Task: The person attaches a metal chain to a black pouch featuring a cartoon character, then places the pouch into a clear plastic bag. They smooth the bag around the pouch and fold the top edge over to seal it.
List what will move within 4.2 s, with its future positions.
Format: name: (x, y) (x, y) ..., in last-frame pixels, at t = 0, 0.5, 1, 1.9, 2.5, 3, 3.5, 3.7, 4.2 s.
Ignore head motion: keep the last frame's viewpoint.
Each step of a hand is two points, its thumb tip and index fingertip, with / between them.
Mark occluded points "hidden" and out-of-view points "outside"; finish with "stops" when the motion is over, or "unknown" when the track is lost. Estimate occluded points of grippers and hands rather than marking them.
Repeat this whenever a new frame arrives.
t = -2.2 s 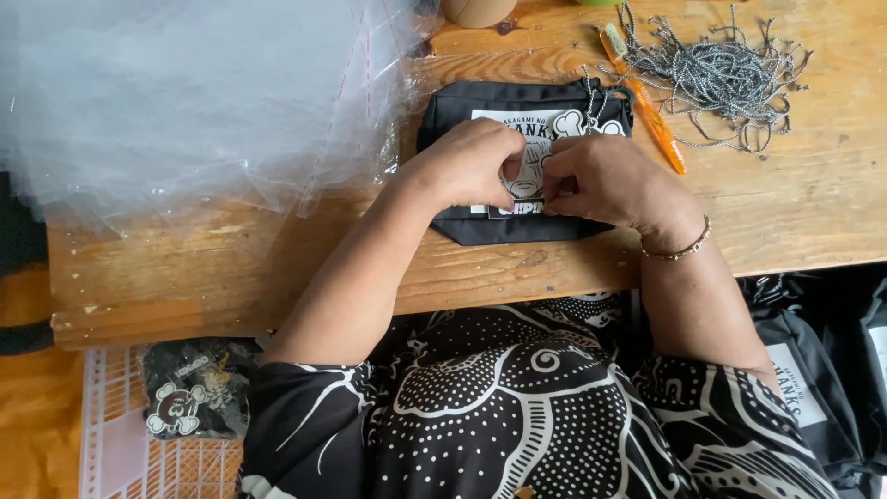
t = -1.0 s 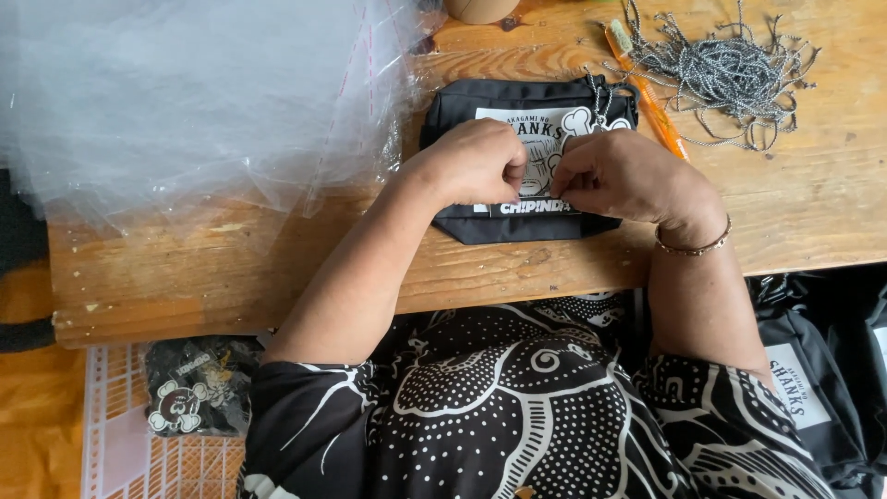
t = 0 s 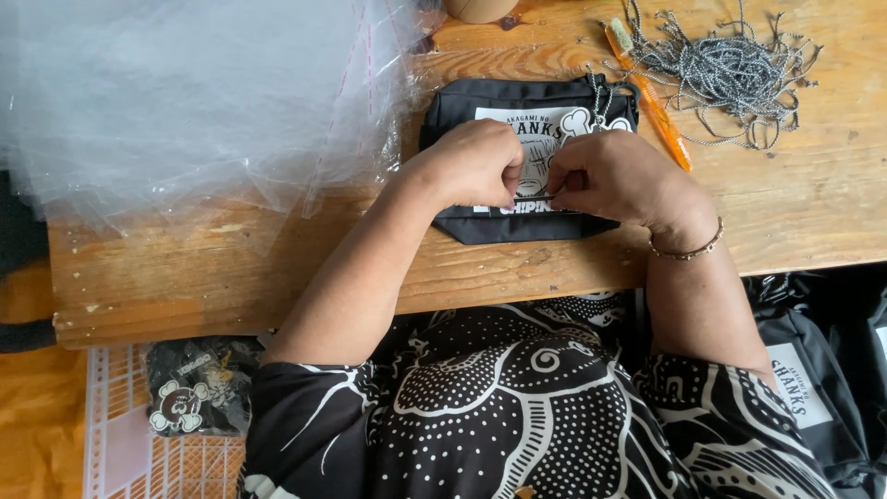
black pouch with cartoon print and skull tag: (529, 159) (530, 159) (531, 159) (530, 177) (533, 182) (542, 185) (555, 169) stops
left hand: (506, 201)/(504, 201) (509, 203)/(506, 202) (522, 96)/(506, 86) (504, 97)/(479, 78) (478, 105)/(491, 96) (525, 87)/(518, 55) (471, 70)/(464, 55) (390, 26)/outside (344, 52)/(350, 43)
right hand: (554, 203)/(555, 193) (555, 200)/(555, 185) (588, 77)/(583, 72) (560, 137)/(580, 110) (563, 143)/(584, 127) (560, 130)/(574, 121) (567, 117)/(606, 105) (574, 120)/(609, 115) (582, 119)/(615, 119)

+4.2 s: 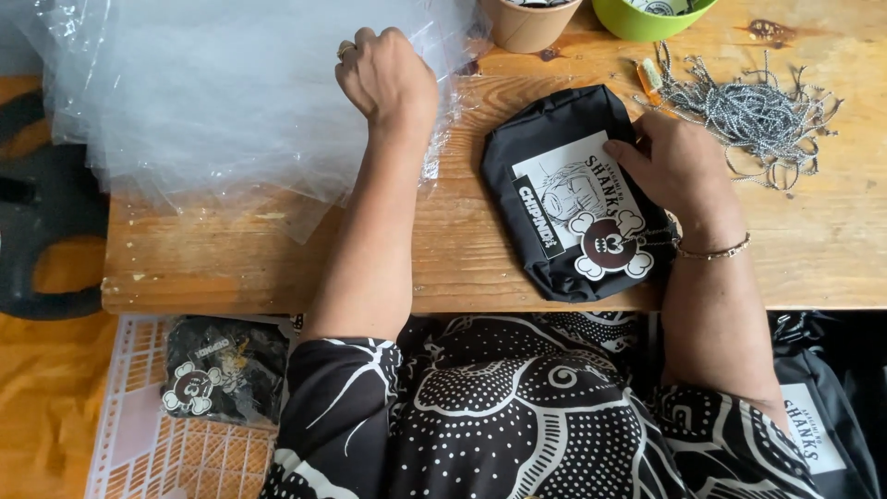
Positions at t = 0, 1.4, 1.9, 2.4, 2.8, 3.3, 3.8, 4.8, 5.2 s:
black pouch with cartoon print and skull tag: (577, 193) (622, 147) (608, 153) (620, 148) (667, 128) (646, 148) (648, 152) stops
clear plastic bag: (326, 97) (425, 96) (417, 93) (425, 93) (421, 96) (419, 99) (421, 98) (423, 99) (432, 102)
left hand: (395, 68)/(401, 61) (534, 143)/(509, 113) (495, 102)/(502, 120) (499, 80)/(500, 84) (513, 132)/(496, 91) (512, 136)/(511, 127) (554, 158)/(517, 89) (531, 135)/(536, 138) (547, 136)/(549, 140)
right hand: (610, 147)/(641, 149) (679, 101)/(712, 90) (649, 126)/(668, 124) (672, 113)/(690, 113) (723, 97)/(732, 90) (701, 108)/(706, 102) (704, 113)/(708, 101) (697, 120)/(706, 112) (690, 115)/(696, 110)

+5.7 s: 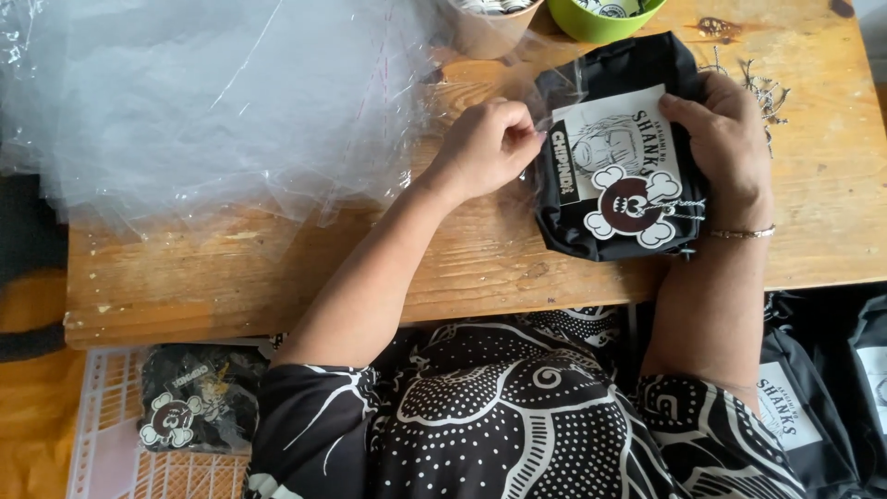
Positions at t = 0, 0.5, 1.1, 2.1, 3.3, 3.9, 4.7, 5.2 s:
black pouch with cartoon print and skull tag: (617, 146) (631, 141) (629, 147) (643, 150) (639, 163) (612, 189) (603, 129) (575, 132)
clear plastic bag: (409, 114) (403, 111) (403, 101) (384, 110) (380, 111) (383, 110) (393, 113) (373, 113)
left hand: (539, 138)/(524, 154) (516, 132)/(509, 133) (522, 95)/(510, 115) (491, 159)/(489, 143) (463, 137)/(479, 141) (497, 106)/(513, 122) (528, 131)/(520, 141) (542, 138)/(516, 130)
right hand: (663, 104)/(668, 97) (683, 100)/(692, 94) (678, 105)/(683, 100) (698, 105)/(696, 92) (697, 108)/(689, 97) (647, 130)/(639, 110) (656, 89)/(668, 86) (627, 86)/(633, 86)

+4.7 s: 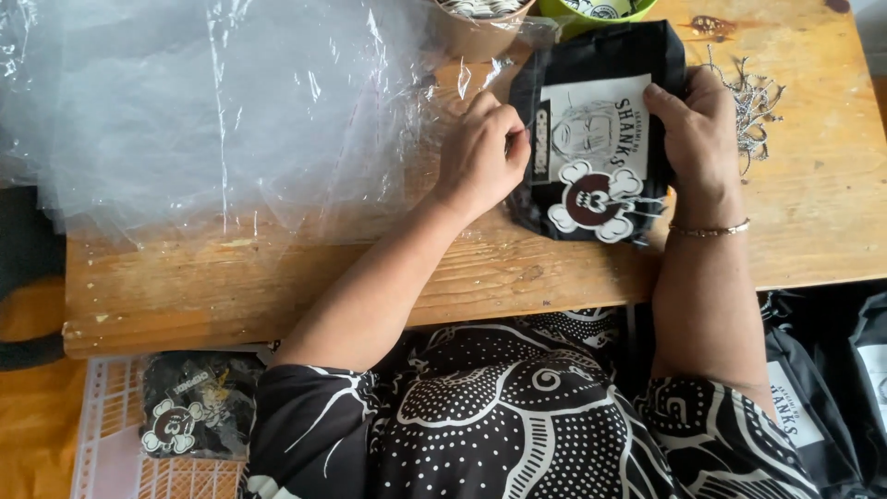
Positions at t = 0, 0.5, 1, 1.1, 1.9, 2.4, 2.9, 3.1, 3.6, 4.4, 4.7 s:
black pouch with cartoon print and skull tag: (596, 130) (569, 133) (556, 142) (554, 144) (547, 133) (529, 146) (527, 142) (526, 148) (524, 147) (536, 135) (535, 132)
clear plastic bag: (385, 118) (366, 117) (367, 122) (366, 124) (381, 124) (372, 123) (376, 125) (374, 127) (380, 132) (400, 120) (396, 121)
left hand: (521, 134)/(514, 143) (536, 140)/(509, 133) (532, 115)/(509, 82) (536, 124)/(506, 71) (544, 122)/(514, 66) (545, 126)/(516, 74) (535, 107)/(516, 65) (523, 103)/(513, 65) (536, 101)/(517, 34) (501, 87)/(478, 45) (520, 97)/(488, 41)
right hand: (648, 90)/(661, 86) (619, 86)/(625, 87) (596, 121)/(605, 112) (595, 126)/(606, 114) (590, 111)/(604, 94) (574, 130)/(599, 99) (572, 128)/(564, 102) (559, 146)/(546, 127) (554, 152)/(556, 115) (560, 141)/(569, 109) (556, 135)/(571, 106)

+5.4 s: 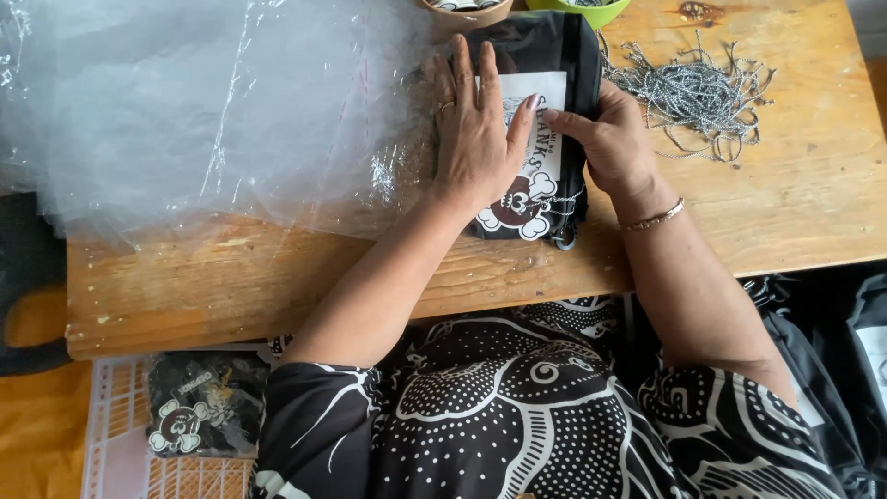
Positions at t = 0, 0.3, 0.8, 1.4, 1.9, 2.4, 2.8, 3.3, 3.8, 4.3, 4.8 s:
black pouch with cartoon print and skull tag: (520, 128) (565, 119) (542, 128) (521, 130) (516, 132) (513, 132) (501, 138) (533, 148) (527, 149) (497, 153) (478, 154)
clear plastic bag: (395, 118) (446, 118) (434, 124) (429, 125) (426, 127) (427, 127) (432, 126) (480, 152) stops
left hand: (534, 99)/(484, 43) (531, 104)/(499, 59) (537, 133)/(513, 77) (545, 133)/(514, 77) (542, 135)/(506, 85) (552, 138)/(512, 78) (589, 178)/(588, 91) (577, 142)/(545, 67) (560, 147)/(521, 82) (560, 144)/(527, 83) (560, 142)/(521, 79)
right hand: (544, 115)/(554, 95) (598, 96)/(605, 84) (598, 106)/(597, 105) (579, 116)/(588, 112) (571, 139)/(580, 119) (587, 137)/(586, 118) (576, 136)/(584, 119) (597, 130)/(609, 120) (597, 112)/(627, 158) (568, 143)/(566, 149) (555, 174)/(542, 171)

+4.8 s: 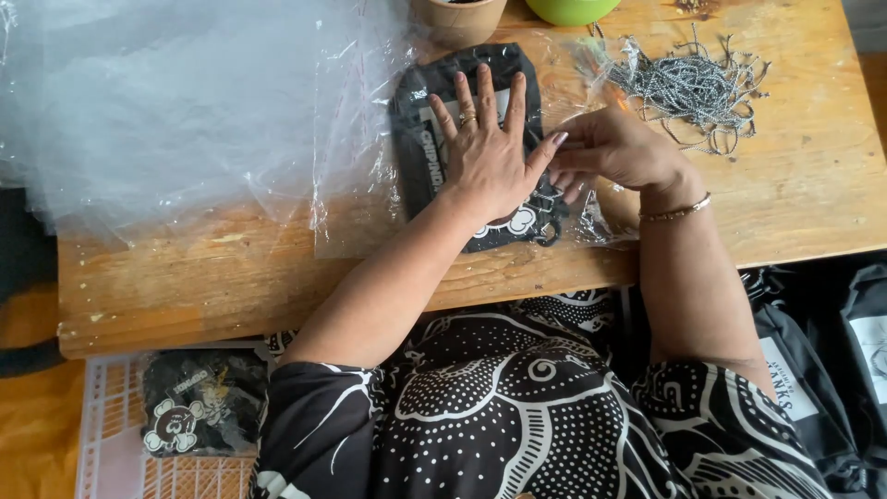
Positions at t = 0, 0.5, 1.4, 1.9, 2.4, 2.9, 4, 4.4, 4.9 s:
black pouch with cartoon print and skull tag: (475, 147) (483, 138) (469, 136) (566, 127) (528, 124) (498, 134) (484, 141) (489, 140) (497, 139)
clear plastic bag: (471, 147) (484, 140) (491, 133) (568, 127) (544, 130) (524, 133) (523, 140) (536, 143) (533, 139)
left hand: (558, 134)/(518, 71) (545, 111)/(497, 40) (547, 121)/(498, 65) (547, 121)/(501, 65) (530, 113)/(482, 54) (538, 123)/(499, 63) (548, 128)/(524, 65) (522, 92)/(490, 31) (547, 140)/(531, 67)
right hand: (552, 166)/(539, 164) (593, 143)/(566, 130) (542, 149)/(539, 153) (646, 116)/(684, 128) (583, 123)/(584, 104) (561, 124)/(560, 122) (563, 164)/(549, 169) (642, 63)/(646, 40) (662, 68)/(665, 37)

